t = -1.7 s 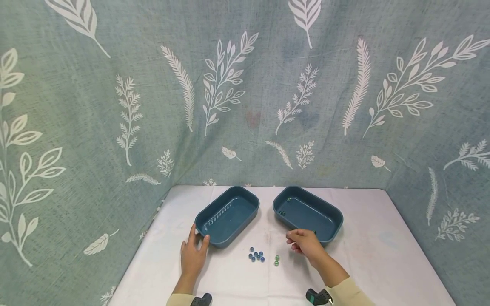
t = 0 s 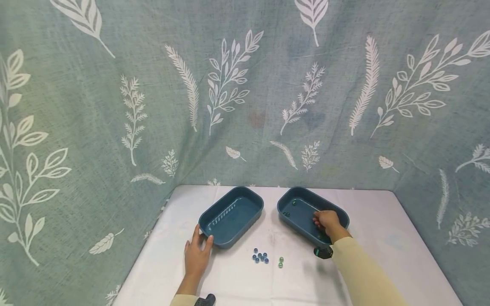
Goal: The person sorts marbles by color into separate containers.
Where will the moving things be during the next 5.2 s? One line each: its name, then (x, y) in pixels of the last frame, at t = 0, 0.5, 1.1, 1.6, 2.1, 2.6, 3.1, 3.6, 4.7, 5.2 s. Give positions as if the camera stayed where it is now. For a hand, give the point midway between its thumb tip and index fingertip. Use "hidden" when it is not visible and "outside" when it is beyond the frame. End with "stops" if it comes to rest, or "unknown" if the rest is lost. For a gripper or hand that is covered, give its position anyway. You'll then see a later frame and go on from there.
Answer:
green glass marble: (315, 214) hidden hidden hidden (294, 206) stops
right hand: (305, 214) (307, 217) (307, 216) (304, 212) (301, 222) (290, 242) (278, 252) (272, 255) (278, 256) (280, 254)

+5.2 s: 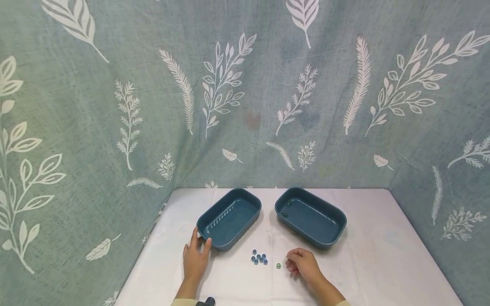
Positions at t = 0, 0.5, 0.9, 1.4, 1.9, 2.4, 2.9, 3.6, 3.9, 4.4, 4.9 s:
green glass marble: (287, 258) (288, 254) (292, 246) (298, 237) (303, 229) (306, 222) (311, 218) (308, 216) (308, 218) (308, 220) hidden
right hand: (278, 254) (279, 252) (283, 243) (289, 235) (294, 228) (296, 221) (301, 217) (298, 215) (298, 216) stops

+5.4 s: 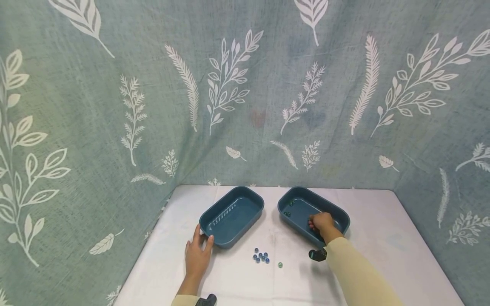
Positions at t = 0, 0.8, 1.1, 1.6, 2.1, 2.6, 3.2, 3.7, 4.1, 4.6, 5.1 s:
green glass marble: (280, 264) (280, 264) (280, 264) (280, 264) (280, 264) (280, 264) (280, 264) (278, 263) (278, 262) (279, 254) (287, 248)
right hand: (301, 219) (302, 213) (301, 216) (301, 229) (294, 241) (281, 250) (273, 258) (267, 262) (267, 261) (269, 252) (277, 245)

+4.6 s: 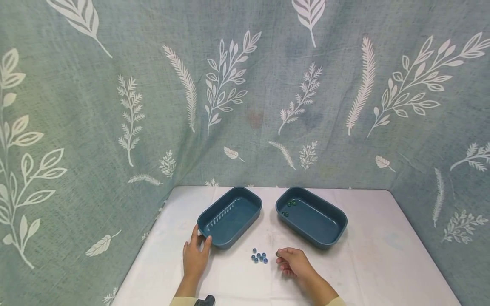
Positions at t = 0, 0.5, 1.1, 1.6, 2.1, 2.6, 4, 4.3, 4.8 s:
green glass marble: (277, 254) (286, 248) (299, 229) (310, 218) (313, 215) (313, 213) hidden hidden (296, 212)
right hand: (267, 252) (275, 245) (290, 226) (299, 215) (302, 212) (301, 213) stops

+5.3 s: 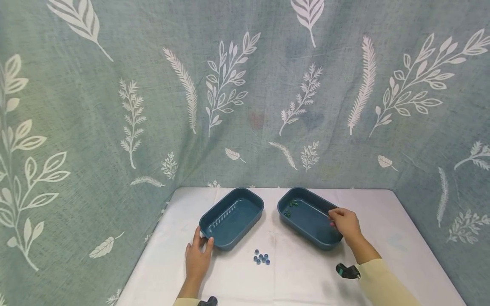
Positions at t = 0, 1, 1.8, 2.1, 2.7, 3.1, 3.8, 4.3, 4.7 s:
blue glass marble: (255, 258) (255, 258) (255, 258) (255, 258) (256, 256) (256, 255) (250, 248) (250, 245) (245, 230)
left hand: (197, 231) (196, 236) (242, 252) (243, 252) (249, 253) (248, 254) (241, 247) (241, 243) (235, 229)
right hand: (320, 212) (338, 226) (334, 228) stops

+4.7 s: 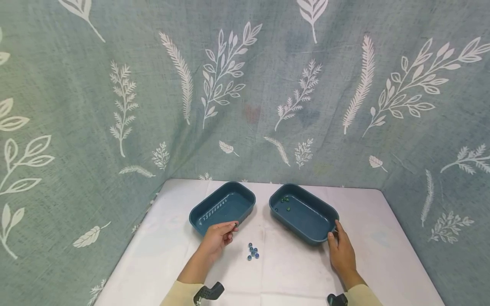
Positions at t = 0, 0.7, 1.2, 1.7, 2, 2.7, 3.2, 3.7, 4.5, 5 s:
blue glass marble: (237, 224) (225, 205) (230, 198) (231, 203) (231, 203) hidden hidden hidden hidden (210, 217)
left hand: (227, 223) (217, 205) (222, 198) (223, 202) (222, 203) (219, 207) (219, 208) (218, 203) (229, 212) (233, 225)

